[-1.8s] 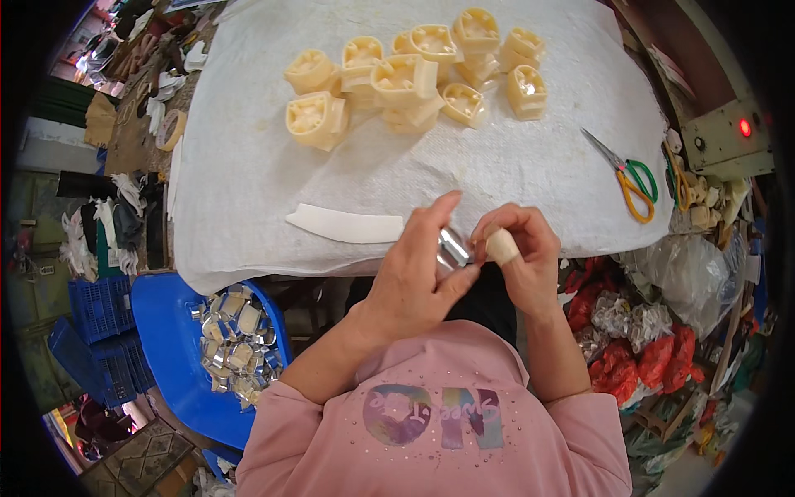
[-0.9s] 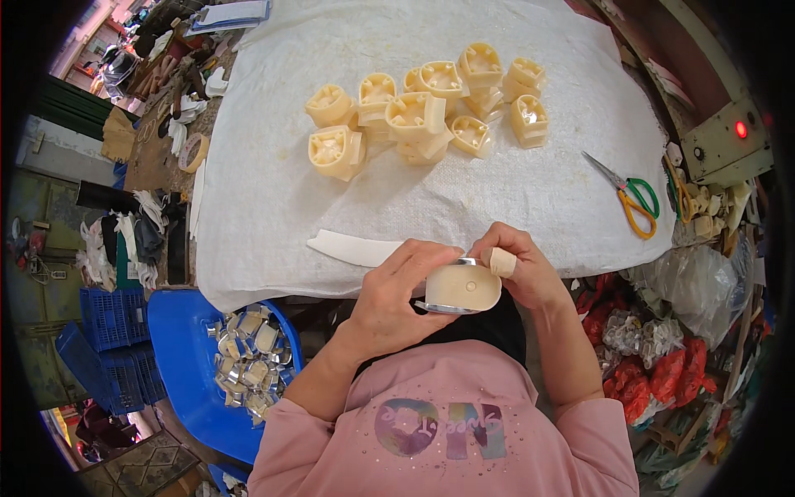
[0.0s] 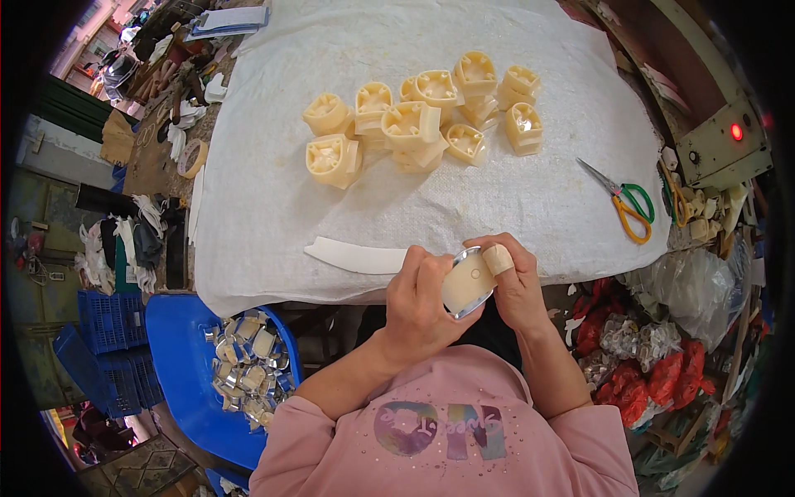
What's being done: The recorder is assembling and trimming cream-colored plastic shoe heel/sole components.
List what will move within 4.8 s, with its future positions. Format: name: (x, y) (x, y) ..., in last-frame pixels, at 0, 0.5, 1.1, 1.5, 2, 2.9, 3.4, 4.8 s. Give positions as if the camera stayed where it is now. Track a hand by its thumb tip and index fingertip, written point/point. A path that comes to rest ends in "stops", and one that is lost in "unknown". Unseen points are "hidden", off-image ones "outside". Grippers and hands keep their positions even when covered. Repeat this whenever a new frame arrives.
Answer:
cream plastic heel wrapped in silver foil: (467, 283) (456, 268) (440, 263) (493, 273) (485, 298) (471, 255) stops
scissors with green and orange handles: (620, 196) (620, 196) (620, 196) (620, 196) (620, 196) (618, 193) (620, 225) (524, 316)
left hand: (471, 288)/(453, 260) (468, 271)/(441, 249) (449, 272)/(432, 233) (464, 302)/(471, 277) (467, 306)/(471, 303) (464, 287)/(484, 279) (454, 276)/(471, 261) (450, 277)/(467, 263)
right hand: (484, 250)/(465, 244) (477, 240)/(451, 231) (475, 250)/(454, 227) (511, 231)/(493, 225) (479, 257)/(468, 270) (635, 226)/(630, 192) (622, 244)/(632, 203) (515, 337)/(498, 316)

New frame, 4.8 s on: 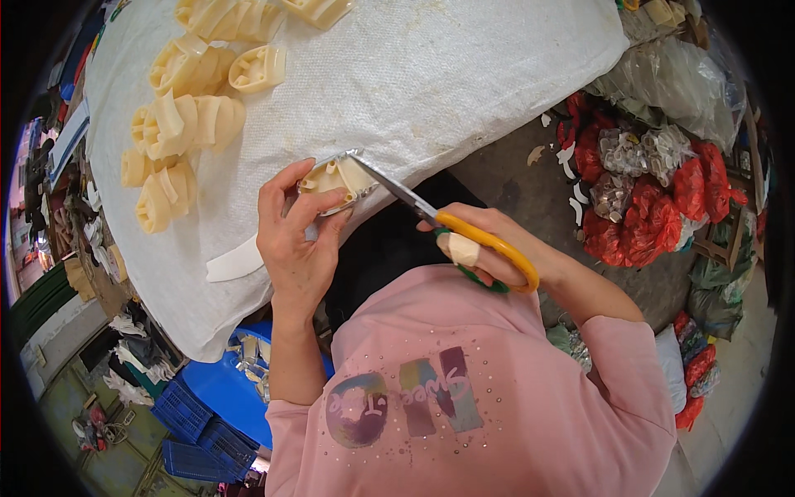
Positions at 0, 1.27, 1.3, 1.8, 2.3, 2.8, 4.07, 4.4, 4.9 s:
cream plastic heel wrapped in silver foil: (337, 183) (327, 168) (327, 168) (327, 168) (333, 164) (336, 158) (328, 163) (330, 164) (336, 155)
scissors with green and orange handles: (441, 224) (455, 176) (455, 175) (455, 171) (479, 108) (530, 80) (385, 48) (387, 49) (435, 14)
left hand: (336, 216)/(337, 195) (325, 200)/(329, 182) (326, 199)/(330, 182) (326, 197)/(330, 179) (333, 199)/(332, 177) (343, 191)/(331, 174) (344, 187)/(329, 175) (345, 187)/(330, 175) (351, 182)/(333, 173)
right hand: (450, 250)/(423, 227) (484, 189)/(461, 156) (484, 188)/(461, 155) (482, 184)/(463, 151) (515, 157)/(495, 90) (507, 115)/(483, 30) (373, 55)/(354, 20) (365, 66)/(346, 36) (404, 50)/outside

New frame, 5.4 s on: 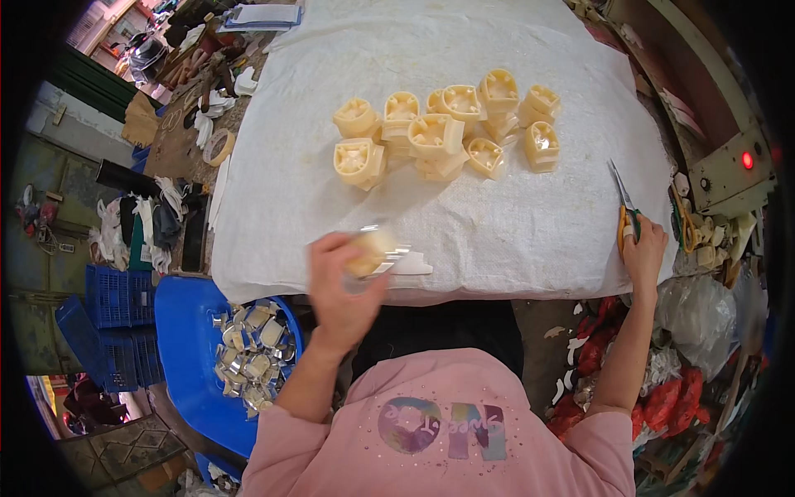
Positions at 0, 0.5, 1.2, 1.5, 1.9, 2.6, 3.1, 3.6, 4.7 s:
cream plastic heel wrapped in silver foil: (371, 252) (238, 384) hidden hidden hidden hidden hidden hidden hidden
curved white-backed silver strip: (400, 263) (400, 263) (400, 263) (350, 253) (357, 250) (429, 240) (430, 235) (448, 236) (514, 220)
cream plastic heel block: (542, 140) (542, 140) (542, 140) (542, 140) (542, 140) (542, 140) (541, 140) (519, 175) (578, 199)
cream plastic heel block: (543, 162) (543, 162) (543, 162) (543, 162) (543, 162) (543, 162) (540, 158) (516, 191) (513, 186)
left hand: (380, 273)/(361, 249) (240, 382)/(225, 380) (310, 294)/(305, 278) (343, 289)/(341, 275) (376, 286)/(379, 274) (425, 287)/(425, 256) (408, 232)/(434, 218) (441, 235)/(463, 227) (511, 225)/(517, 213)
right hand: (630, 236)/(638, 215) (556, 201)/(557, 174) (387, 265)/(383, 258) (387, 271)/(386, 264) (391, 264)/(385, 255) (475, 250)/(478, 240) (552, 173)/(550, 139) (521, 214)/(517, 179) (584, 206)/(589, 184)

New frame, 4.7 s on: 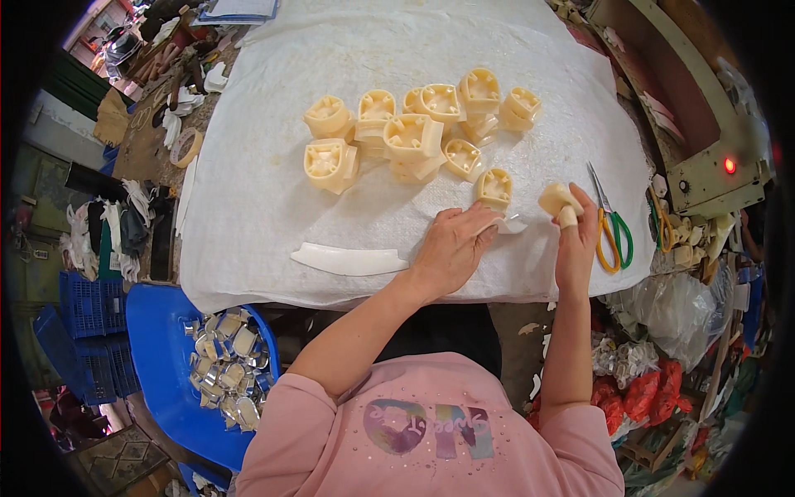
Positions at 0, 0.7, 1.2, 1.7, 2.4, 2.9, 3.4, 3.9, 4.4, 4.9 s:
curved white-backed silver strip: (494, 224) (406, 250) (389, 258) (384, 266) (391, 268) (392, 272) (396, 277) (407, 271) (417, 278) (426, 269)
cream plastic heel block: (559, 201) (548, 237) (487, 289) (427, 296) (428, 300) (431, 297) (429, 290) (428, 285) (433, 285) (444, 276)
left hand: (491, 228)/(497, 216) (391, 246)/(423, 233) (370, 259)/(396, 240) (371, 270)/(399, 243) (368, 272)/(401, 249) (371, 279)/(401, 253) (379, 280)/(404, 252) (381, 274)/(397, 265) (408, 275)/(423, 268) (407, 283)/(417, 245)
right hand: (565, 208)/(570, 187) (546, 250)/(551, 223) (489, 291)/(515, 262) (433, 299)/(444, 278) (436, 294)/(441, 287) (441, 293)/(447, 285) (439, 293)/(439, 280) (447, 305)/(420, 291) (451, 307)/(439, 302) (453, 292)/(439, 280)

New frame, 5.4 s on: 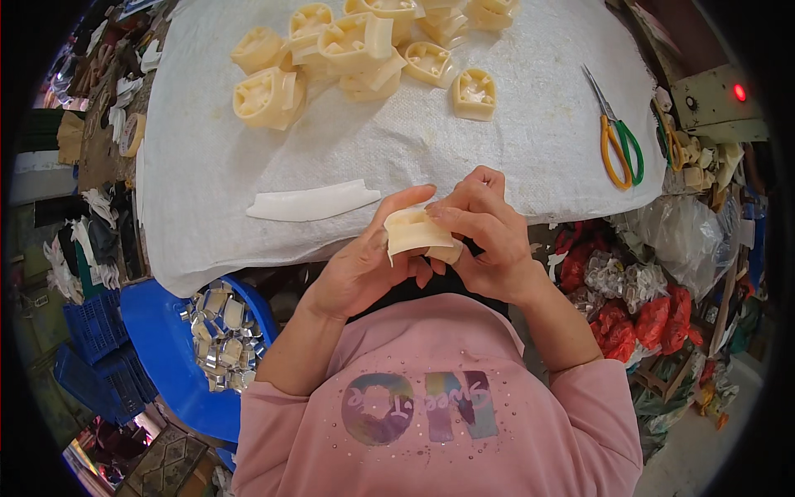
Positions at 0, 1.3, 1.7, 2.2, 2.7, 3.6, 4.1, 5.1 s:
curved white-backed silver strip: (391, 221) (408, 223) (422, 233) (397, 198) (433, 181) (446, 200) (455, 215) (457, 205)
cream plastic heel block: (417, 232) (433, 236) (438, 248) (426, 213) (406, 218) (430, 214) (442, 235) (449, 238)
left hand: (375, 226)/(430, 191) (416, 232)/(405, 225) (419, 226)/(407, 240) (409, 234)/(415, 230) (399, 237)/(393, 241) (416, 237)/(418, 237) (428, 251)/(429, 257) (445, 228)/(434, 217)
right hand: (440, 244)/(433, 217) (442, 244)/(441, 220) (450, 253)/(439, 235) (450, 236)/(440, 222) (483, 211)/(471, 187) (464, 225)/(444, 205) (448, 248)/(431, 180) (457, 213)/(465, 210)

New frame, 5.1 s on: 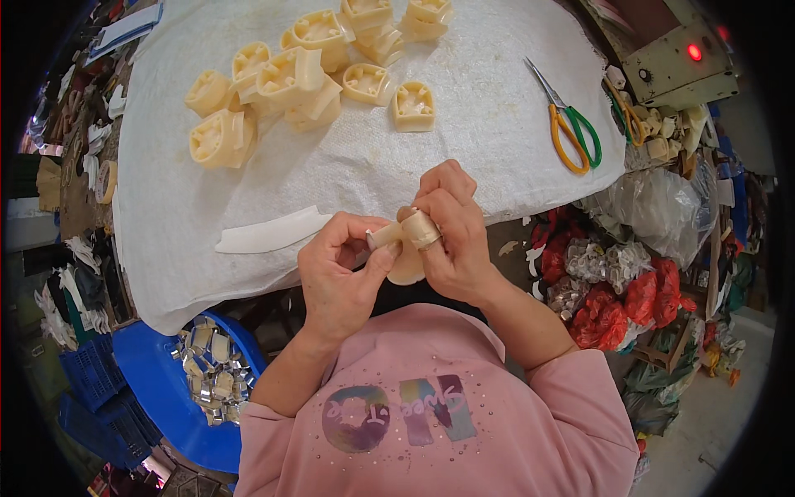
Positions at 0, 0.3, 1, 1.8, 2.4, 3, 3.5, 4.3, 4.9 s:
curved white-backed silver strip: (402, 219) (415, 220) (382, 208) (377, 224) (382, 235) (367, 223) (357, 205) (409, 226) (372, 230)
cream plastic heel block: (399, 252) (401, 240) (390, 242) (381, 256) (390, 263) (374, 253) (365, 236) (389, 224) (382, 252)
left hand: (394, 243)/(382, 234) (390, 236)/(384, 229) (353, 246)/(375, 178) (361, 237)/(379, 193) (360, 229)/(364, 189) (341, 233)/(357, 202) (359, 255)/(340, 190) (403, 262)/(374, 203) (373, 281)/(362, 223)
right hand: (404, 226)/(411, 223) (425, 203)/(421, 196) (398, 269)/(400, 178) (385, 263)/(382, 205) (381, 241)/(355, 215) (394, 249)/(363, 207) (388, 239)/(363, 190) (399, 231)/(392, 187) (395, 230)/(394, 223)

